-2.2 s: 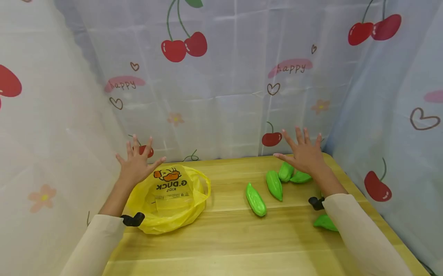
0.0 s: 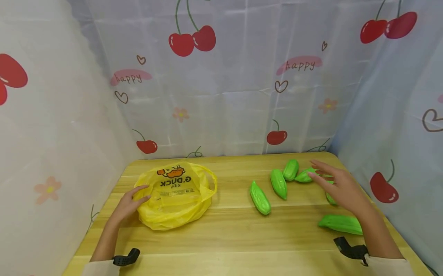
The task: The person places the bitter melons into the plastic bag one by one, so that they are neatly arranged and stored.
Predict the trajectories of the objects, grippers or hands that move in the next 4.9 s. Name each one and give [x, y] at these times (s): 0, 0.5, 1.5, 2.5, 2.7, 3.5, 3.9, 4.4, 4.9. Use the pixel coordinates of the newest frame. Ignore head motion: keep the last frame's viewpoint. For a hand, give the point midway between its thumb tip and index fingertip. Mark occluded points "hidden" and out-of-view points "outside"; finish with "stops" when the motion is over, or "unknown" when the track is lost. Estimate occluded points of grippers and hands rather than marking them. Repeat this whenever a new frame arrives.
green bitter melon: [343, 224] [343, 224] [343, 224] [343, 224] [343, 224] [336, 221] [333, 219] [323, 215] [304, 200]
right hand: [312, 168] [336, 178] [352, 195] [351, 216] [349, 219] [347, 223] [344, 219] [336, 217] [317, 204]

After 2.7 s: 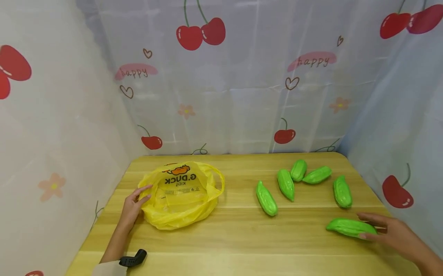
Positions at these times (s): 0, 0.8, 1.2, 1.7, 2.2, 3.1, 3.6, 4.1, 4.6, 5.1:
green bitter melon: [352, 228] [351, 229] [349, 226] [339, 222] [320, 206] [281, 197] [255, 197] [241, 196] [228, 197] [212, 199]
right hand: [359, 223] [357, 228] [354, 224] [346, 222] [327, 208] [288, 199] [262, 198] [247, 194] [234, 194] [220, 195]

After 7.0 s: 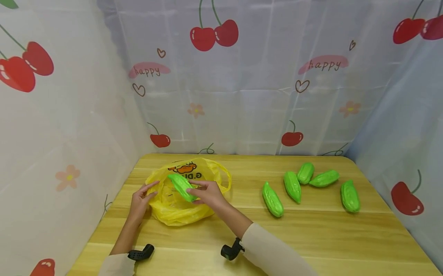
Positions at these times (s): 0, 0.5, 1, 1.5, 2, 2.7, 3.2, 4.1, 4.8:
green bitter melon: [183, 187] [179, 185] [175, 185] [177, 188] [178, 189] [176, 190] [172, 188] [167, 191] [168, 191]
right hand: [189, 185] [186, 182] [182, 183] [182, 185] [184, 188] [180, 188] [176, 187] [172, 192] [174, 191]

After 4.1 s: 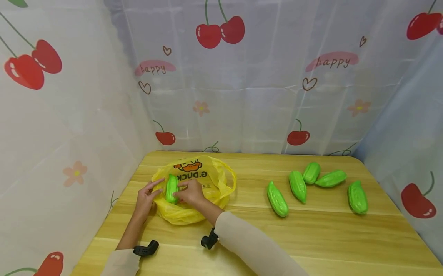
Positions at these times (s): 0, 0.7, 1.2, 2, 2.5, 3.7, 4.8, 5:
right hand: [177, 190] [179, 188] [185, 195] [220, 193] [248, 188] [274, 190] [274, 194] [274, 195]

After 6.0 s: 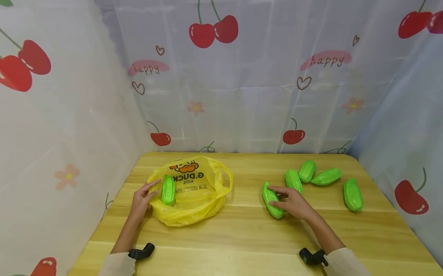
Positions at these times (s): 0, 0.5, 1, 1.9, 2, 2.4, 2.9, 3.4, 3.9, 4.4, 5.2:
green bitter melon: [273, 202] [273, 202] [272, 201] [267, 198] [266, 198] [260, 197] [246, 199] [227, 200] [212, 201] [204, 199] [191, 191]
right hand: [270, 195] [271, 195] [270, 194] [265, 193] [264, 193] [258, 192] [244, 194] [225, 195] [210, 196] [203, 192] [189, 185]

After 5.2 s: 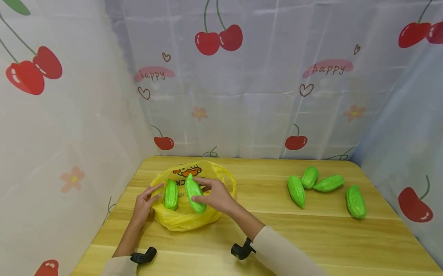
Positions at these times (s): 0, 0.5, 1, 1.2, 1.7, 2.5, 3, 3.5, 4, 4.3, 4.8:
green bitter melon: [195, 194] [190, 191] [186, 189] [185, 189] [185, 191] [184, 193] stops
right hand: [193, 188] [189, 185] [185, 183] [185, 182] [184, 184] [183, 186] [184, 187] [185, 187] [185, 186] [183, 189] [188, 193]

